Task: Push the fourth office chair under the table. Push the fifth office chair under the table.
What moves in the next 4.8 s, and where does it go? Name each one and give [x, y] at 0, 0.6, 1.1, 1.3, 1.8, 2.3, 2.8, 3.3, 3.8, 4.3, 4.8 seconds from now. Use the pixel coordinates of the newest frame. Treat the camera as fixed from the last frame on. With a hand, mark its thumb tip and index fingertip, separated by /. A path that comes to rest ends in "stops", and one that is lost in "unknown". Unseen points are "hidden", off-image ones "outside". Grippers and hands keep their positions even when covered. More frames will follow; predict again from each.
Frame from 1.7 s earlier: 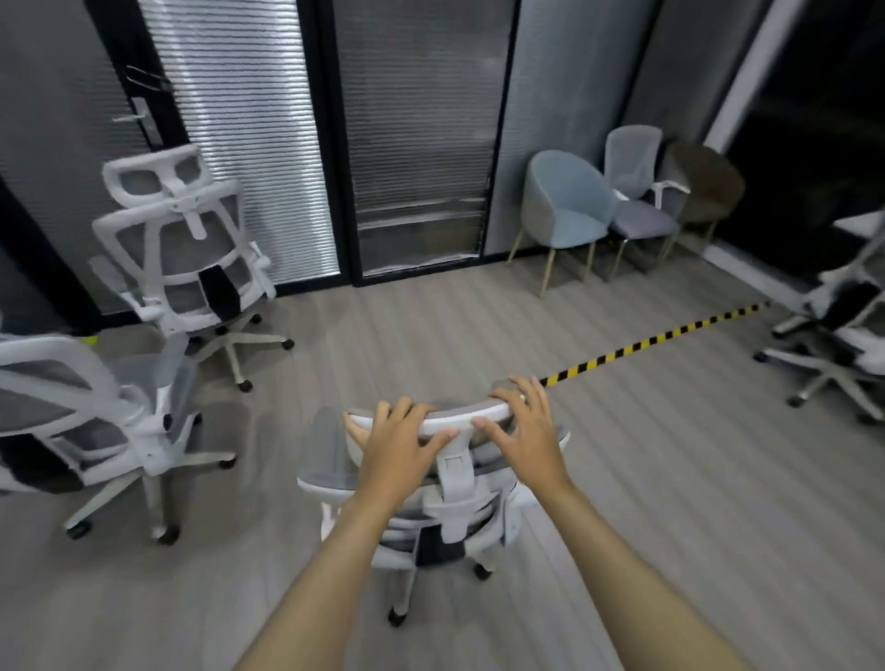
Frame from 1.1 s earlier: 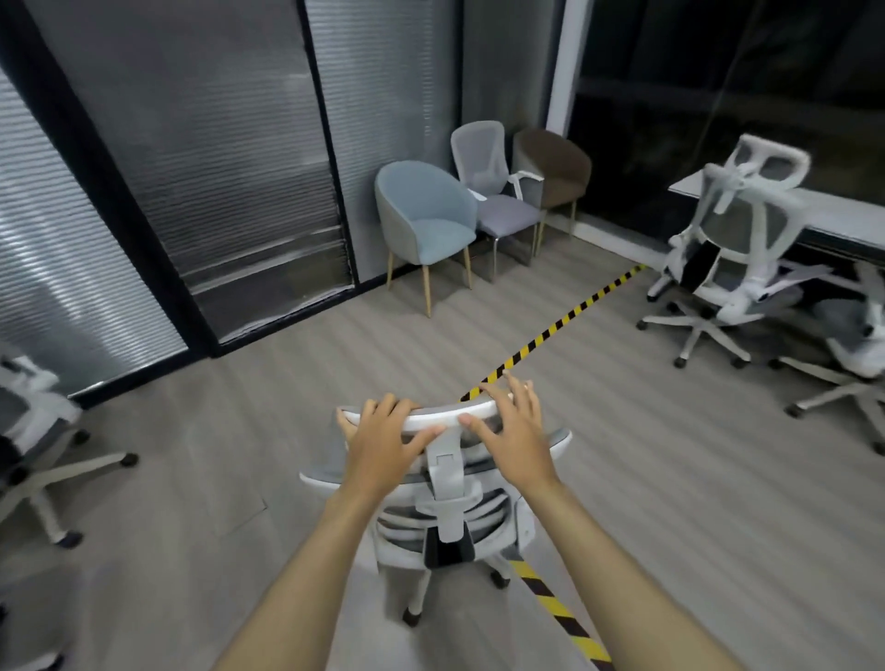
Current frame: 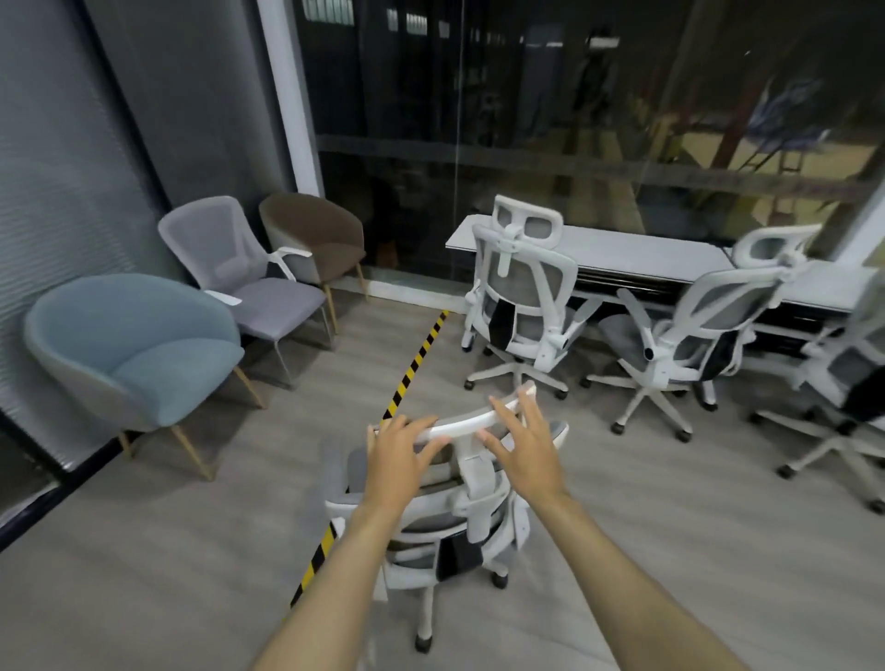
white mesh office chair: [442, 512] [473, 429] [489, 395] [491, 397] [491, 375] stops
left hand: [446, 435]/[435, 422] [495, 312]/[490, 306] [502, 289]/[505, 273] [505, 296]/[508, 275] [392, 395]/[391, 386] outside unknown
right hand: [480, 431]/[492, 398] [520, 313]/[525, 300] [538, 289]/[543, 268] [533, 291]/[536, 270] [429, 370]/[422, 365] outside unknown

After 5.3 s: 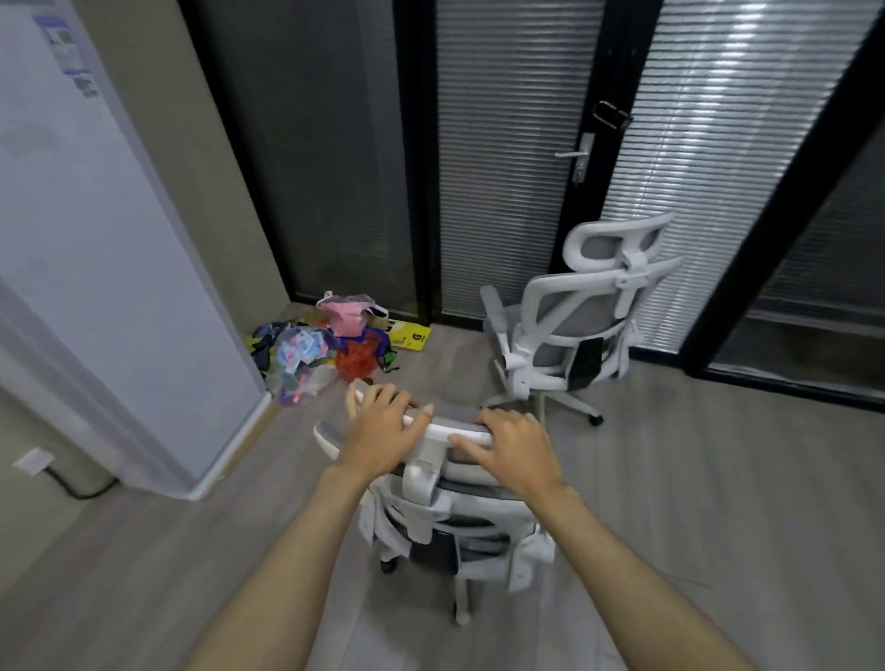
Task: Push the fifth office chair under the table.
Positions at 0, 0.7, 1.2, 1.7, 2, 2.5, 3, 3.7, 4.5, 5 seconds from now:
white mesh office chair: [445, 505] outside outside hidden hidden hidden hidden hidden hidden hidden
left hand: [426, 408]/[415, 415] outside/[637, 653] outside unknown
right hand: [454, 436]/[481, 435] outside outside unknown

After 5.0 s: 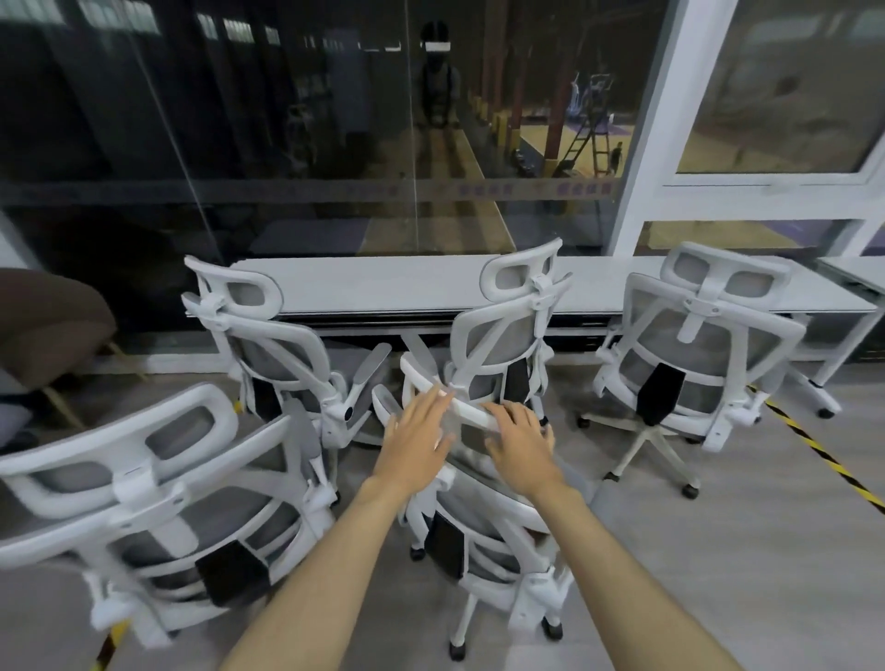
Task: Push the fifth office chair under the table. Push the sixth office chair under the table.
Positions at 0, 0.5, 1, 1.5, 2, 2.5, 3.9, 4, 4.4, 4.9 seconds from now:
white mesh office chair: [484, 512] [486, 602] stops
left hand: [449, 432]/[448, 394] outside unknown
right hand: [490, 438]/[483, 407] [434, 645]/[442, 653] unknown

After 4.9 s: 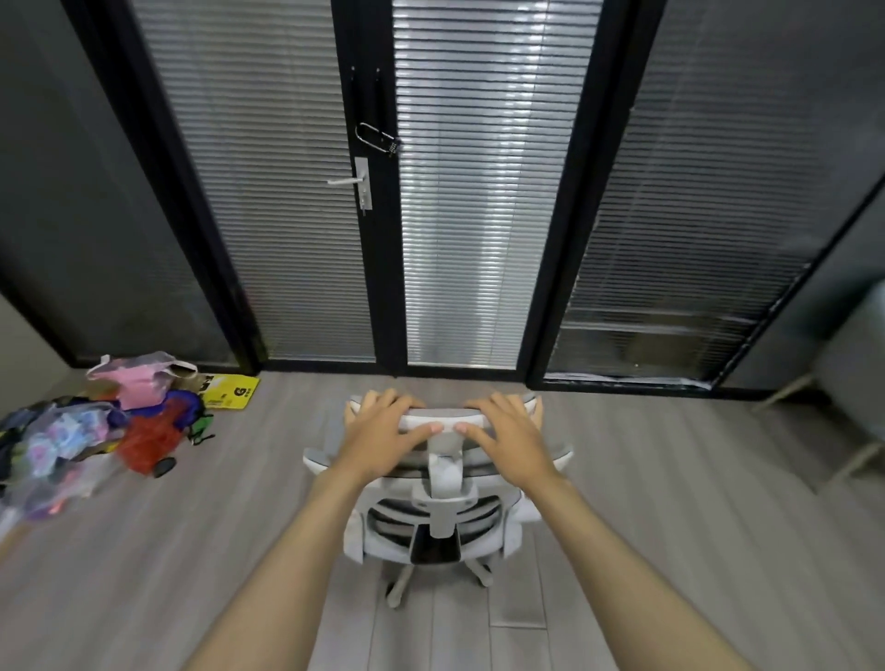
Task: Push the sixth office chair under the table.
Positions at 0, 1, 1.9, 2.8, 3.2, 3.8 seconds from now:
white mesh office chair: [440, 501] outside hidden hidden hidden hidden
left hand: [440, 421]/[423, 413] outside unknown
right hand: [458, 423]/[464, 407] outside unknown

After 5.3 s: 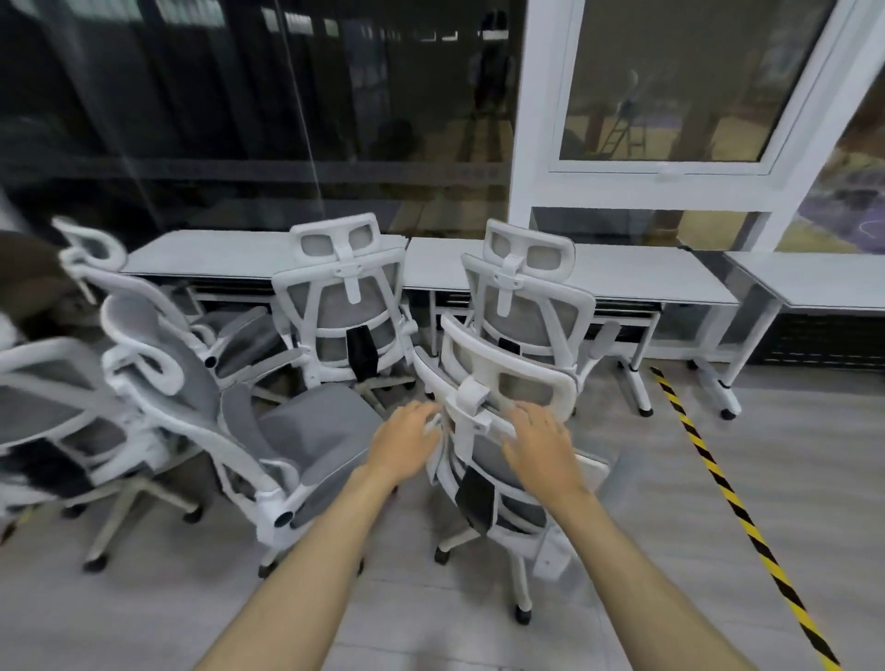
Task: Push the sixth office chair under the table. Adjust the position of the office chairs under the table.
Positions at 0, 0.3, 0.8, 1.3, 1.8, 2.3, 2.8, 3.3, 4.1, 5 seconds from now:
left hand: [436, 427]/[441, 410] [348, 529]/[352, 518] outside outside outside outside outside outside outside [63, 256]/[77, 250]
right hand: [508, 442]/[506, 414] [451, 504]/[448, 499] outside outside outside outside outside outside outside [56, 263]/[79, 265]

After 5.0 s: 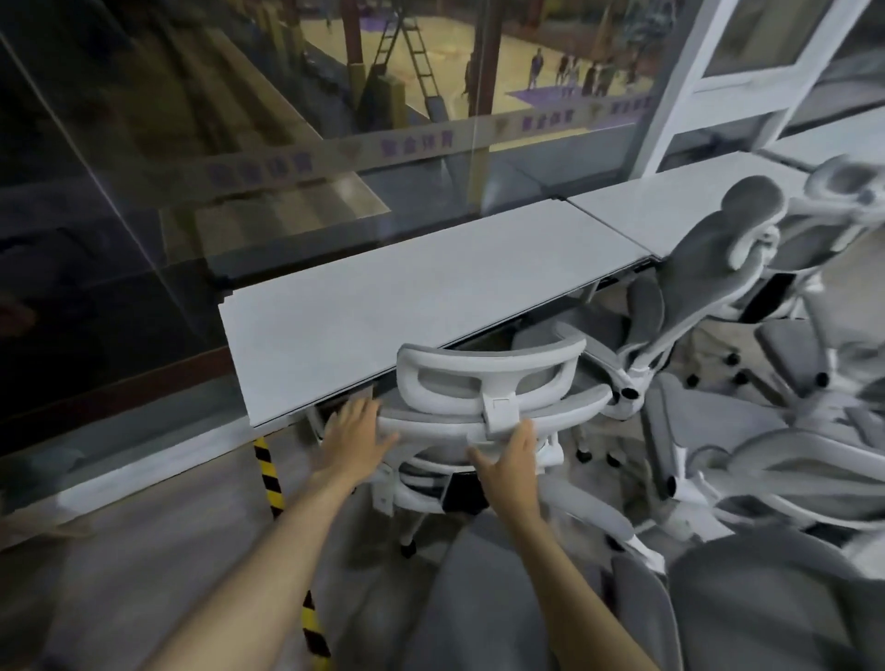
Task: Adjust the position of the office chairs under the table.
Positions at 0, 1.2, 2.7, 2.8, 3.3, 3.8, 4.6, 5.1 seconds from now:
white mesh office chair: [477, 443] [463, 452] [405, 472] [397, 466] [377, 453] [379, 470] [403, 492] [403, 492]
left hand: [396, 430]/[377, 405] [424, 514]/[403, 485] [339, 517]/[312, 500] [327, 503]/[304, 485] [309, 486]/[283, 473] [325, 504]/[316, 488] outside outside
right hand: [468, 449]/[514, 423] [505, 456]/[546, 420] [425, 472]/[475, 425] [411, 463]/[461, 417] [389, 443]/[442, 402] [424, 491]/[449, 447] outside outside

